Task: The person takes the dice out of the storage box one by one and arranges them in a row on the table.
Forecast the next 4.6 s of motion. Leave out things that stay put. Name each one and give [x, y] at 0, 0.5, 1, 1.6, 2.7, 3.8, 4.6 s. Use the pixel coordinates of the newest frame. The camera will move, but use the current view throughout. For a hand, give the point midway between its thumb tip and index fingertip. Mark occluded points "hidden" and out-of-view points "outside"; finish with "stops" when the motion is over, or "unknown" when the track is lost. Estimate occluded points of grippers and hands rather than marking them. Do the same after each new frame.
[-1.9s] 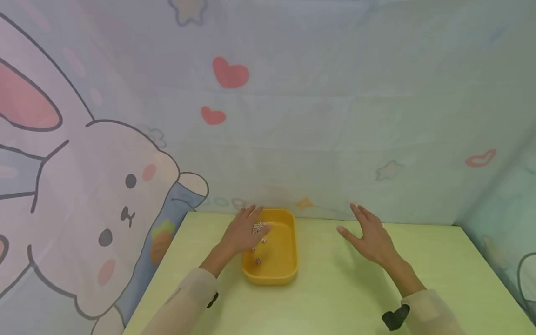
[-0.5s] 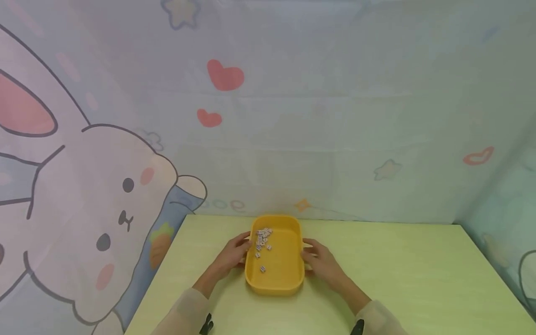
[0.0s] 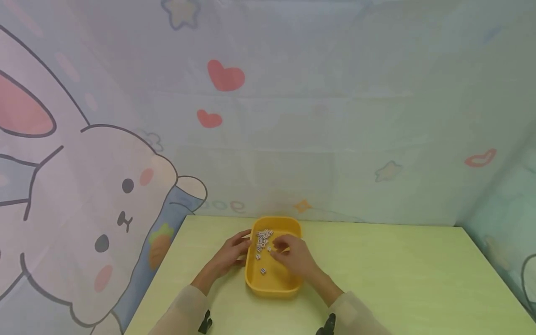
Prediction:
small white die: [263, 271] [263, 271] [263, 270] [263, 271] [318, 246] [320, 257] [319, 258]
right hand: [271, 243] [262, 261] [262, 266] [262, 265] [313, 242] [315, 251] [269, 233]

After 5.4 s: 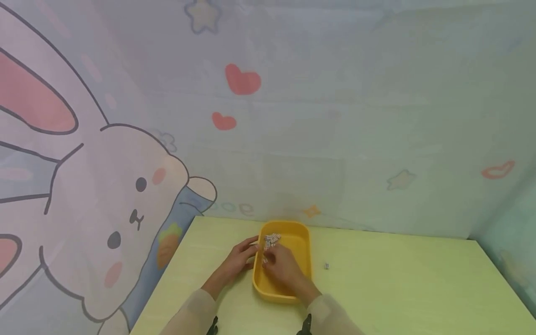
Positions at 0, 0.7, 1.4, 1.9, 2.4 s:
small white die: [265, 261] [265, 265] [278, 254] [311, 244] [331, 254]
right hand: [263, 253] [265, 259] [276, 250] [306, 240] [326, 250]

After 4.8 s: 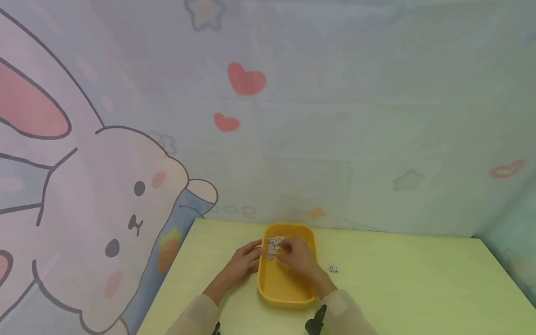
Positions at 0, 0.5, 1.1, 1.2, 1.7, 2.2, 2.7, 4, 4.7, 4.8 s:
small white die: [281, 255] [281, 256] [281, 257] [281, 257] [280, 256] [284, 252] [335, 246] [340, 270] stops
right hand: [277, 246] [279, 249] [279, 252] [279, 252] [277, 253] [282, 249] [328, 243] [332, 262] [277, 238] [273, 240]

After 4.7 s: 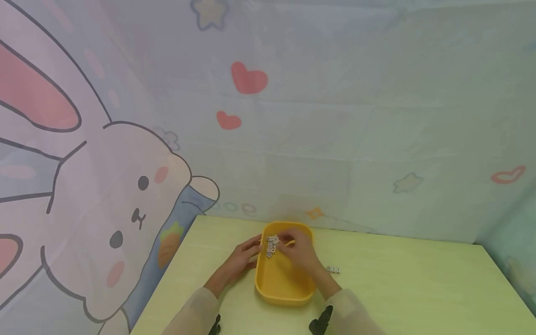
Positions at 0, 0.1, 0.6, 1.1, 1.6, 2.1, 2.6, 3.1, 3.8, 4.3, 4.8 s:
small white die: [269, 256] [269, 256] [269, 256] [269, 261] [268, 264] [269, 266] [269, 264] [269, 263] [269, 263] [288, 252] [339, 257]
right hand: [276, 236] [272, 238] [270, 250] [267, 257] [266, 259] [266, 260] [266, 258] [268, 257] [265, 257] [285, 248] [332, 251]

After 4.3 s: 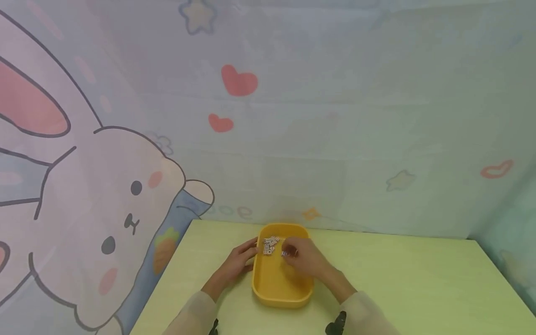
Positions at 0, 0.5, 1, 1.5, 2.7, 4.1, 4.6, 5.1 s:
small white die: [284, 253] [336, 257] [339, 269] stops
small white die: hidden hidden hidden hidden hidden [271, 261] [271, 263] [282, 257]
right hand: [281, 250] [328, 252] [335, 264] [333, 265] [269, 238] [270, 255] [270, 257] [280, 253]

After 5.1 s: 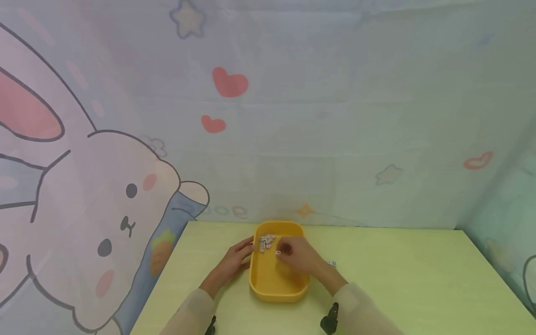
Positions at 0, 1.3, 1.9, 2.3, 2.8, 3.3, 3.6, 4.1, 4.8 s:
small white die: [278, 252] [339, 263] stops
right hand: [276, 249] [333, 258] [328, 254] [302, 236] [264, 234] [260, 243] [260, 246] [262, 251] [261, 253]

